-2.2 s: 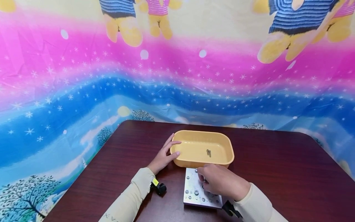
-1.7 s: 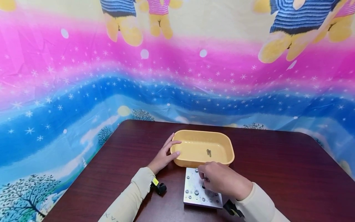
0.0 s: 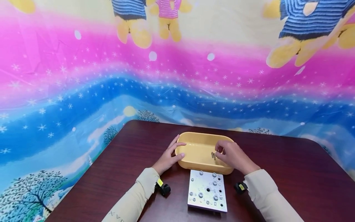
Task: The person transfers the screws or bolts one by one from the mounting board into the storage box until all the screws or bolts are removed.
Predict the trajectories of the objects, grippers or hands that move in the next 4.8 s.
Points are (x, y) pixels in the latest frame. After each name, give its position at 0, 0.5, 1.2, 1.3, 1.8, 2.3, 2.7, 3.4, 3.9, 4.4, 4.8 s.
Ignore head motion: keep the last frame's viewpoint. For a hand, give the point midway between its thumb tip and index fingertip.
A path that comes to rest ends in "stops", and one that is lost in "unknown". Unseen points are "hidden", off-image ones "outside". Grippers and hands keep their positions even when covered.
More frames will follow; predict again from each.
thick silver bolt: (217, 153) (219, 152) (220, 151) (220, 151) (220, 152) (219, 151) (219, 151) (225, 156) (229, 161) stops
right hand: (218, 153) (220, 152) (221, 152) (221, 152) (220, 153) (220, 152) (219, 151) (219, 151) (219, 146) (205, 173) (205, 191)

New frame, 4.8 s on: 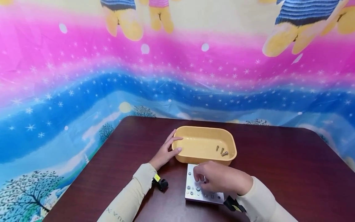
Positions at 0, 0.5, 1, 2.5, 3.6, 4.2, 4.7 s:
right hand: (201, 186) (204, 195) stops

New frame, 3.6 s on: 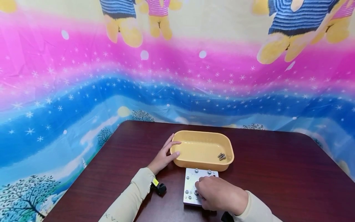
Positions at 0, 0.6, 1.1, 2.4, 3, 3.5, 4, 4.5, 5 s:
long silver bolt: (202, 197) (202, 197) (202, 197) (203, 196) (205, 192) (206, 182) (208, 164) (213, 154) (213, 152)
right hand: (204, 201) (204, 201) (203, 199) (205, 197) (209, 190) (209, 180) (210, 162) (215, 152) (216, 149)

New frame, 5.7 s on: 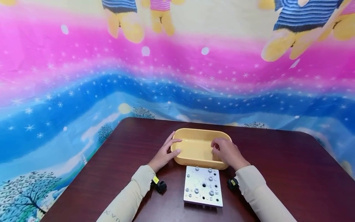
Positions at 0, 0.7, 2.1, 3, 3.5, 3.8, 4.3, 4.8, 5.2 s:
right hand: (215, 149) (213, 151) (213, 150) (213, 145) (205, 152) (200, 162) (193, 183) (192, 197) (193, 198)

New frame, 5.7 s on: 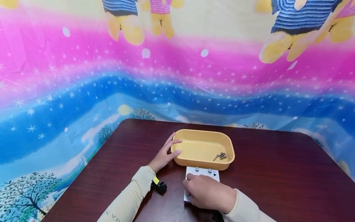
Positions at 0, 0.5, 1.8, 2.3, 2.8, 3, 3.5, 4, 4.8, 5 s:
small silver bolt: (189, 195) (189, 195) (189, 194) (188, 193) (188, 191) (188, 190) (188, 188) (191, 178) (207, 153) (209, 154)
right hand: (191, 198) (191, 197) (192, 196) (191, 194) (192, 191) (193, 189) (192, 189) (193, 179) (210, 154) (213, 152)

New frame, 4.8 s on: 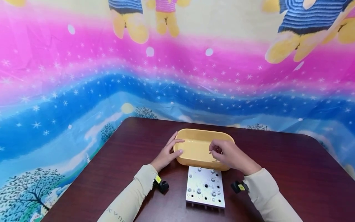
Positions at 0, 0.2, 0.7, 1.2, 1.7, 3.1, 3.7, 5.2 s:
right hand: (213, 154) (216, 152) (217, 148) (217, 146) (218, 147) (218, 149) (219, 148) (214, 145)

